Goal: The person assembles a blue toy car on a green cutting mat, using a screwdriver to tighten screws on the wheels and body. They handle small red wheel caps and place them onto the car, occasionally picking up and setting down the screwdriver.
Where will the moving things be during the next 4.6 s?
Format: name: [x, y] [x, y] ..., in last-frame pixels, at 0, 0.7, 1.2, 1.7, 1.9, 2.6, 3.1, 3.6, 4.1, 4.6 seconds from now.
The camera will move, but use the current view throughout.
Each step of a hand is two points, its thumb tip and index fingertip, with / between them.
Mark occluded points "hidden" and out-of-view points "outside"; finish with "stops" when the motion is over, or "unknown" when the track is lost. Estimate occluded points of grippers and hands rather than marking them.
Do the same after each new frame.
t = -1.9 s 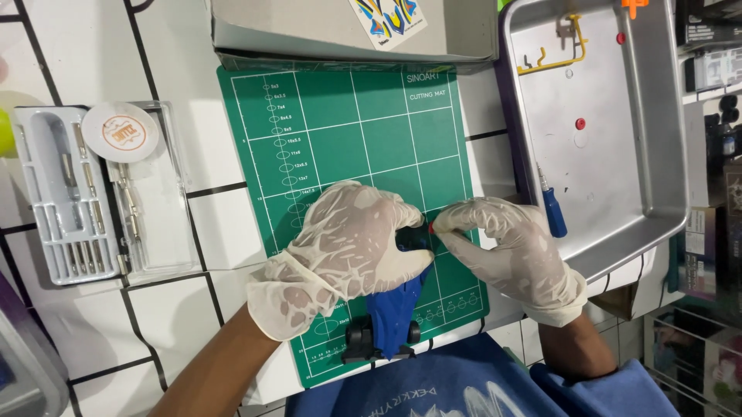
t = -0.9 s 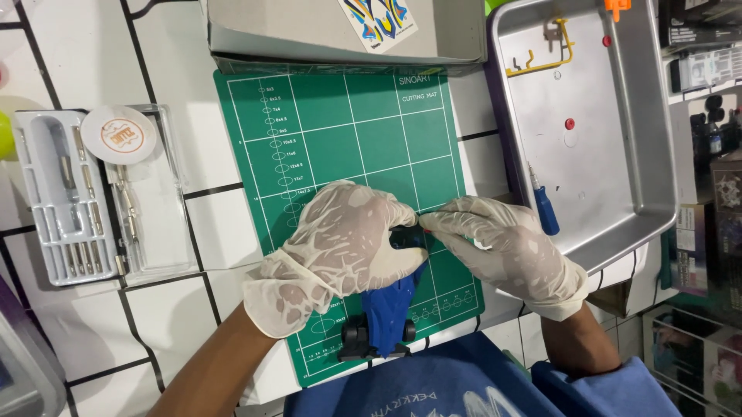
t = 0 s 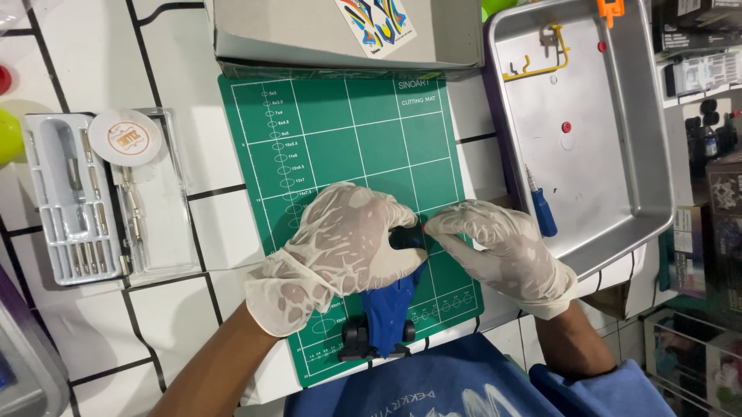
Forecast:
blue toy car: [390, 290] [389, 289] [390, 289] [390, 287] [388, 287] [395, 258] [421, 236] [415, 189] stops
blue-handled screwdriver: [539, 204] [539, 204] [539, 204] [539, 204] [539, 204] [563, 207] [602, 227] [492, 274] [459, 283] [457, 279]
small red wheel cap: [423, 228] [422, 227] [425, 228] [423, 228] [424, 226] [392, 177] [387, 163] [367, 173] [377, 186] [381, 193]
left hand: [412, 249]/[403, 245] [412, 253]/[397, 252] [410, 252]/[397, 251] [412, 255]/[404, 248] [411, 255]/[407, 245] [436, 235]/[414, 189] [433, 215]/[423, 179] [415, 210]/[382, 157] [409, 217]/[380, 170] [411, 222]/[382, 183]
right hand: [434, 228]/[432, 230] [432, 230]/[429, 228] [434, 236]/[430, 229] [432, 233]/[428, 227] [466, 237]/[473, 213] [554, 211]/[570, 185] [604, 235]/[631, 183] [471, 272]/[478, 245] [451, 267]/[441, 257] [445, 263]/[439, 263]

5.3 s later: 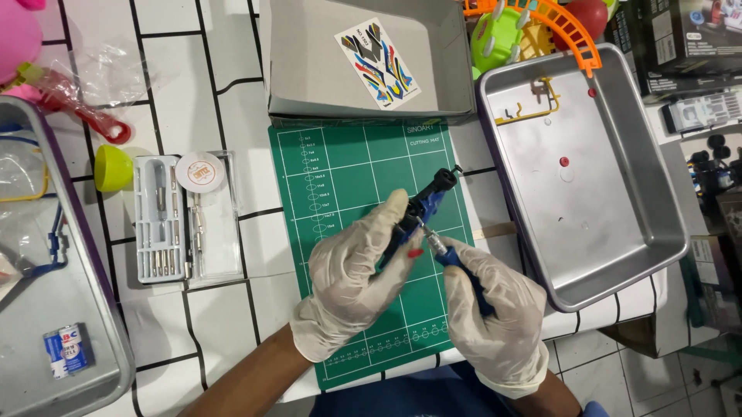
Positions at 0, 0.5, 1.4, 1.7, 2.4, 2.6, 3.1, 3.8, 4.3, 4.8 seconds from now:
blue toy car: [415, 215] [391, 196] [391, 201] [391, 201] [391, 201] [391, 201] [391, 201] [397, 239] [386, 254] [391, 251]
blue-handled screwdriver: [454, 265] [431, 234] [473, 295] [453, 288] [453, 288] [451, 285] stops
small red wheel cap: [415, 253] [415, 253] [415, 253] [415, 253] [415, 253] [415, 253] hidden hidden [441, 193] [427, 195]
left hand: [414, 235]/[393, 206] [376, 191]/[344, 152] [444, 277]/[445, 270] [418, 282]/[414, 284] [387, 309]/[385, 288] [393, 311]/[382, 289] [375, 313]/[368, 297] [407, 221]/[418, 210] [387, 214]/[402, 207] [383, 200]/[391, 196]
right hand: [460, 269]/[458, 262] [431, 236]/[430, 218] [462, 290]/[467, 284] [453, 296]/[454, 284] [464, 288]/[458, 282] [464, 284]/[458, 274] [423, 267]/[419, 261] [486, 267]/[486, 257] [443, 195]/[447, 174] [428, 195]/[430, 173]

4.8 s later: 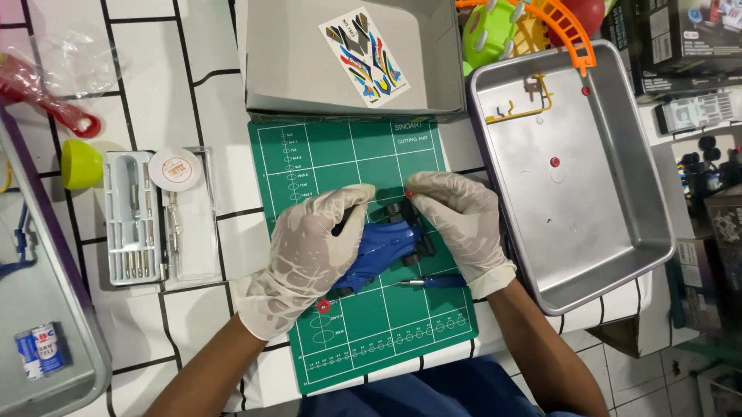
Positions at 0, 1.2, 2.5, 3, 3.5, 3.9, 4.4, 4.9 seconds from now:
blue toy car: [371, 250] [389, 252] [369, 248] [374, 250] [379, 247] [383, 253] stops
left hand: [361, 200]/[369, 196] [389, 250]/[382, 229] [418, 247]/[384, 192] [385, 258]/[383, 215] [378, 251]/[381, 213] [391, 263]/[387, 208] stops
right hand: [409, 193]/[412, 172] [456, 231]/[457, 208] [447, 224]/[459, 202] [425, 202]/[420, 183] [414, 204]/[404, 188] [419, 207]/[408, 193] [413, 206]/[405, 195] [413, 207]/[405, 198]

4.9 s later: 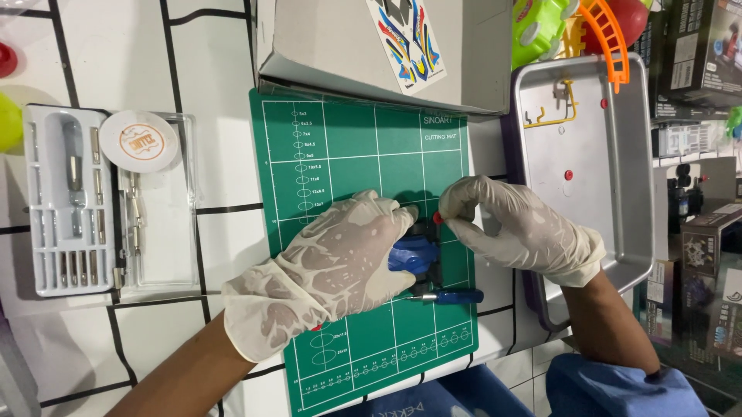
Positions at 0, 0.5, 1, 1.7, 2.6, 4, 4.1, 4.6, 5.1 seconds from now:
blue toy car: [391, 259] [391, 259] [390, 258] [389, 256] [387, 257] [384, 257] [384, 258] [386, 302] [413, 309]
blue-handled screwdriver: [449, 297] [449, 297] [449, 297] [449, 297] [449, 297] [449, 297] [443, 294] [489, 327] [511, 268]
small red wheel cap: [438, 218] [437, 217] [435, 217] [432, 215] [436, 217] [440, 217] [440, 217] [450, 237] [461, 239]
left hand: [412, 279]/[409, 216] [410, 279]/[408, 217] [410, 280]/[409, 214] [412, 279]/[409, 214] [411, 280]/[403, 227] [430, 283]/[414, 207] [432, 277]/[411, 211] [425, 293]/[389, 265] [464, 258]/[448, 273]
right hand: [453, 222]/[446, 212] [451, 219]/[448, 211] [445, 220]/[449, 220] [444, 216]/[451, 226] [455, 224]/[454, 230] [456, 320]/[469, 279] [452, 313]/[459, 282] [504, 355]/[485, 312] [512, 284]/[513, 244]

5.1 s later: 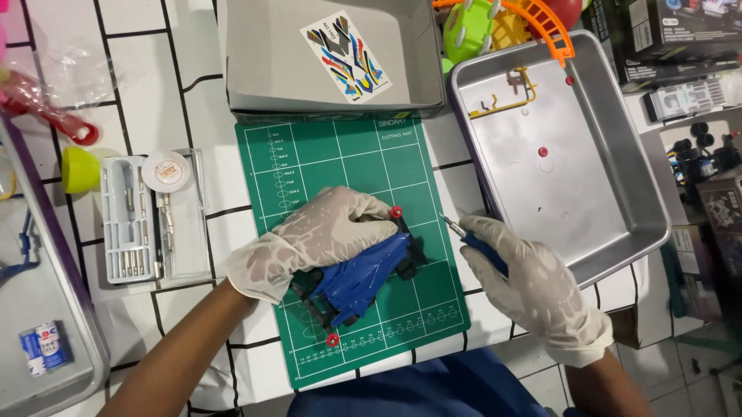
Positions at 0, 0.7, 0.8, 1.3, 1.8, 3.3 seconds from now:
blue toy car: [359, 273] [345, 269] [346, 272] [348, 274] [347, 276] [348, 284]
blue-handled screwdriver: [479, 244] [444, 230] [441, 229] [434, 229] [412, 228] [424, 217]
small red wheel cap: [395, 212] [380, 211] [381, 213] [383, 214] [381, 214] [376, 214]
left hand: [395, 226]/[391, 243] [379, 223]/[344, 229] [380, 227]/[343, 226] [380, 227]/[347, 230] [383, 229]/[345, 233] [381, 230]/[356, 243]
right hand: [466, 253]/[464, 217] [423, 233]/[427, 214] [419, 229]/[425, 213] [415, 229]/[420, 216] [408, 228]/[401, 198] [405, 221]/[426, 228]

